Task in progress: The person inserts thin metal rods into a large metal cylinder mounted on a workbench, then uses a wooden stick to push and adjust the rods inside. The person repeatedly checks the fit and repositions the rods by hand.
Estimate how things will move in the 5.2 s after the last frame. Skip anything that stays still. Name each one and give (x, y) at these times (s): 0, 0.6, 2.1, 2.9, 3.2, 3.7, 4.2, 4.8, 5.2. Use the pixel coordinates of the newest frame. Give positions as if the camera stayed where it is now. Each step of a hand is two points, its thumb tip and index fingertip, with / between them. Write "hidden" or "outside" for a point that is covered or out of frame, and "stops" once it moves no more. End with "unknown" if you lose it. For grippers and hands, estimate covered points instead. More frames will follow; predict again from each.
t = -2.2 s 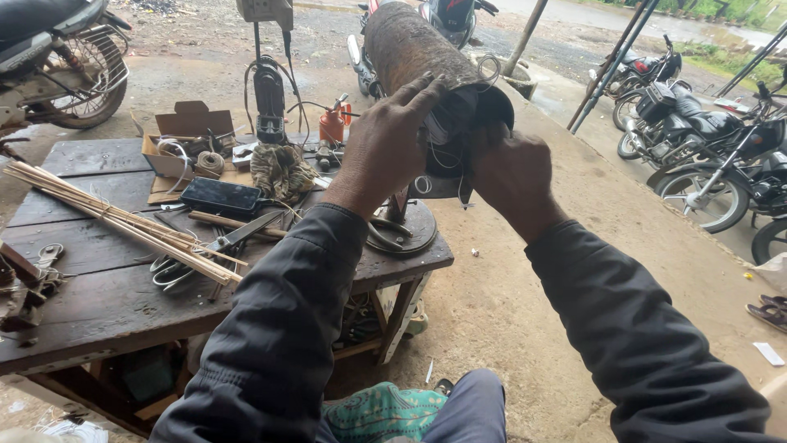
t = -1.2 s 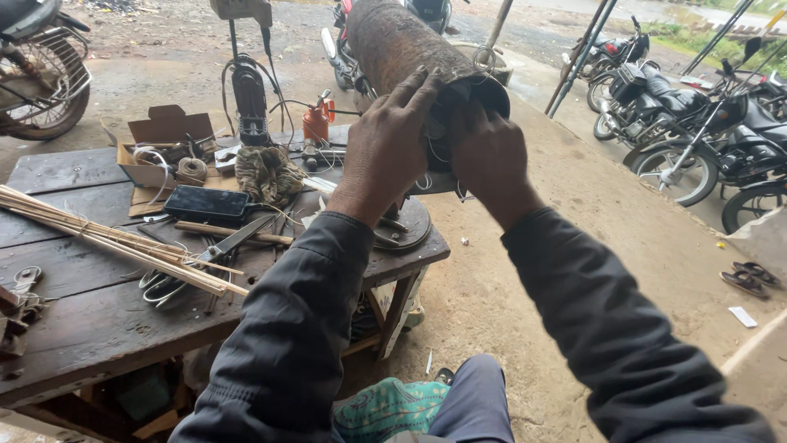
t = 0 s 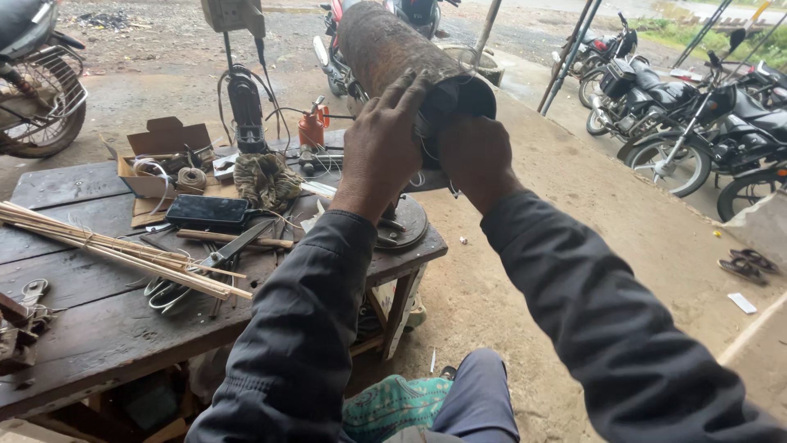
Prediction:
left hand: (406, 121)/(427, 68) (405, 116)/(426, 63) (409, 122)/(431, 63) (406, 124)/(428, 64) (407, 124)/(429, 67) (407, 125)/(427, 66) (407, 125)/(424, 70) (405, 134)/(422, 75) (402, 136)/(420, 74)
right hand: (446, 132)/(449, 137) (444, 143)/(448, 147) (458, 114)/(468, 112) (467, 112)/(476, 119) (462, 123)/(468, 125) (462, 119)/(477, 120) (470, 132)/(481, 139) (462, 142)/(465, 145) (458, 150)/(463, 151)

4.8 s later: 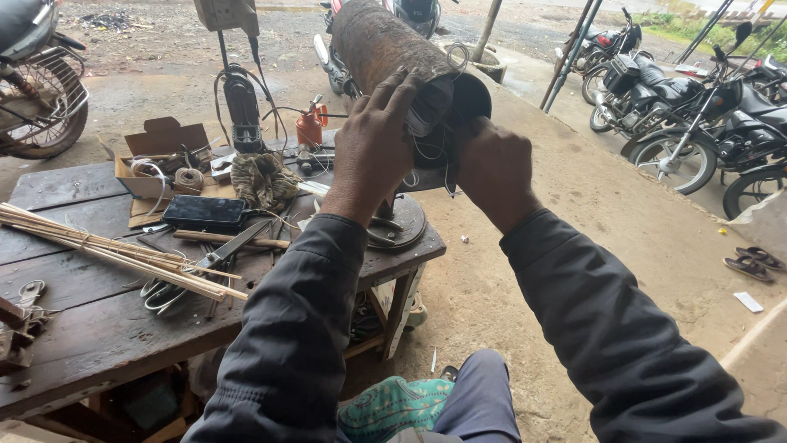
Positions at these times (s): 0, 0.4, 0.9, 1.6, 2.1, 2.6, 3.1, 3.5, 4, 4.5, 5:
short thin wooden rod: hidden hidden hidden hidden hidden (473, 233) (495, 237) (474, 236) (464, 143) (458, 141) (456, 140)
left hand: (402, 133)/(417, 72) (398, 135)/(416, 71) (403, 137)/(418, 75) (401, 137)/(416, 80) (402, 143)/(417, 80) (452, 227)/(443, 215) (451, 224)/(468, 212) (444, 231)/(457, 215) (412, 166)/(387, 97) (412, 167)/(389, 102) (408, 167)/(385, 96)
right hand: (459, 141)/(463, 143) (455, 148)/(461, 149) (459, 137)/(470, 141) (467, 112)/(475, 117) (465, 118)/(473, 129) (488, 242)/(488, 234) (481, 237)/(487, 220) (472, 242)/(481, 234) (470, 149)/(481, 157) (460, 157)/(471, 163) (452, 153)/(464, 157)

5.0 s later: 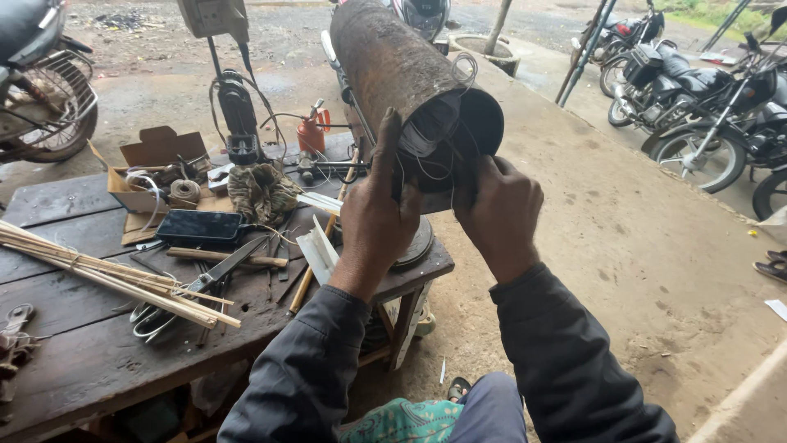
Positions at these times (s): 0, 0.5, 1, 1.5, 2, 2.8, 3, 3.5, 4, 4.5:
large rusty metal cylinder: (416, 89) (416, 89) (416, 89) (416, 89) (415, 93) (408, 95) (431, 101) stops
short thin wooden rod: (465, 154) (455, 149) (466, 147) (455, 156) (476, 173) (472, 241) (468, 274) (415, 355) (400, 387) (404, 400)
left hand: (412, 185)/(384, 110) (407, 185)/(379, 113) (411, 187)/(382, 113) (408, 185)/(379, 113) (396, 133)/(386, 83) (383, 183)/(354, 177) (407, 200)/(396, 200) (413, 177)/(415, 161) (397, 159)/(396, 145) (370, 179)/(361, 183)
right hand: (460, 169)/(474, 172) (454, 164)/(463, 163) (475, 167)/(482, 169) (474, 176)/(473, 180) (496, 200)/(508, 197) (506, 274)/(516, 269) (508, 309)/(515, 303) (451, 377)/(456, 367) (429, 401)/(435, 396) (431, 408)/(434, 407)

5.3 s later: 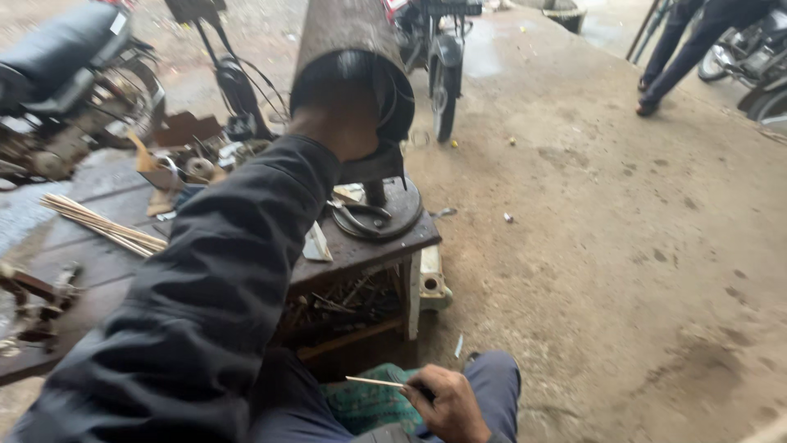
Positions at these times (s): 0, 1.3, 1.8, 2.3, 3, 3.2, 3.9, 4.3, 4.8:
short thin wooden rod: (381, 383) (427, 313) (399, 322) (423, 344) (390, 345) (387, 350) (331, 325) (325, 323) (353, 328)
metal pliers: (353, 214) (353, 214) (353, 214) (353, 214) (353, 214) (353, 214) (346, 217) (365, 222) (376, 351)
left hand: (370, 132)/(363, 119) (418, 340)/(433, 288) (378, 296)/(374, 262) (382, 352)/(388, 341) (356, 350)/(354, 340) (350, 346)/(347, 335) (324, 323)/(343, 317) (324, 327)/(339, 324) (350, 334)/(352, 324)
right hand: (403, 389)/(410, 388) (428, 318)/(437, 305) (426, 364)/(416, 348) (457, 346)/(455, 336) (423, 352)/(428, 345) (425, 364)/(433, 358) (338, 228)/(357, 202) (372, 227)/(386, 224) (395, 377)/(378, 377)

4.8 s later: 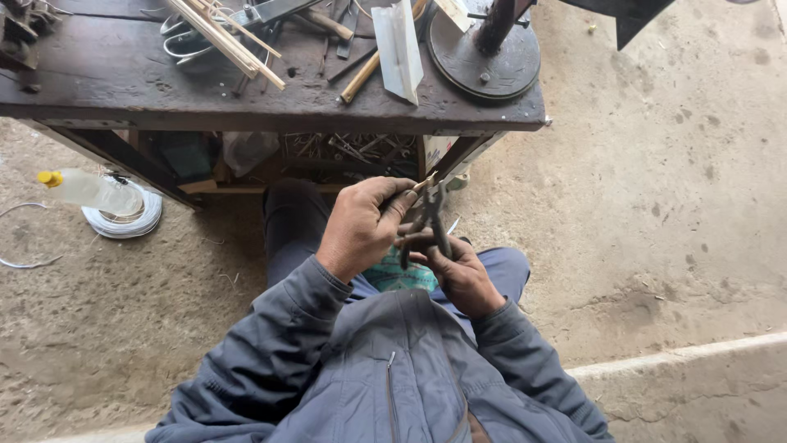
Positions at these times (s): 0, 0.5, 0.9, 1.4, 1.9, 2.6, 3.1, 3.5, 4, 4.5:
short thin wooden rod: (416, 188) (413, 207) (418, 209) (403, 217) (368, 195) hidden hidden hidden hidden hidden
metal pliers: (430, 219) (436, 223) (436, 224) (445, 195) (447, 34) stops
left hand: (412, 194)/(414, 183) (414, 217)/(417, 200) (413, 221)/(418, 203) (402, 227)/(407, 214) (346, 150)/(345, 143) (402, 191)/(406, 195) (391, 203)/(393, 207) (404, 218)/(403, 222) (410, 230)/(410, 231) (396, 232)/(394, 232)
right hand: (434, 248)/(411, 240) (424, 255)/(414, 229) (421, 247)/(431, 246) (429, 217)/(433, 219) (385, 192)/(378, 162) outside outside outside outside outside

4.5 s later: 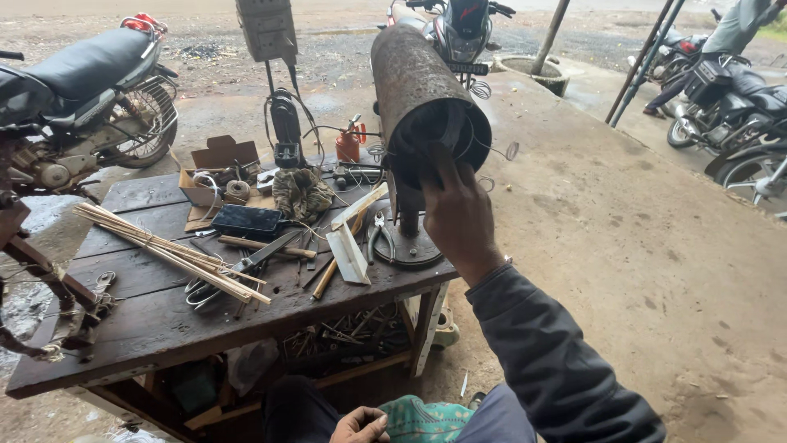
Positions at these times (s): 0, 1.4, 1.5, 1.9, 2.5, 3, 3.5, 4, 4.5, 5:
long yellowish wooden stick: (355, 228) (355, 228) (355, 228) (355, 228) (291, 210) (298, 247) (555, 311) (507, 291) (483, 292) (468, 284)
left hand: (398, 403)/(398, 405) (393, 393)/(391, 385) (364, 333)/(355, 325) (338, 270)/(323, 271) (213, 267)/(223, 281) (220, 384)/(232, 374) (302, 346)/(318, 334) (436, 211)/(386, 134) (431, 171)/(421, 87) (424, 168)/(415, 88)
right hand: (434, 195)/(427, 179) (443, 175)/(446, 174) (451, 192)/(434, 157) (413, 350)/(406, 333) (424, 387)/(415, 371) (387, 386)/(377, 364) (463, 311)/(436, 271) (721, 385)/(680, 433) (488, 355)/(465, 333) (444, 306)/(436, 313)

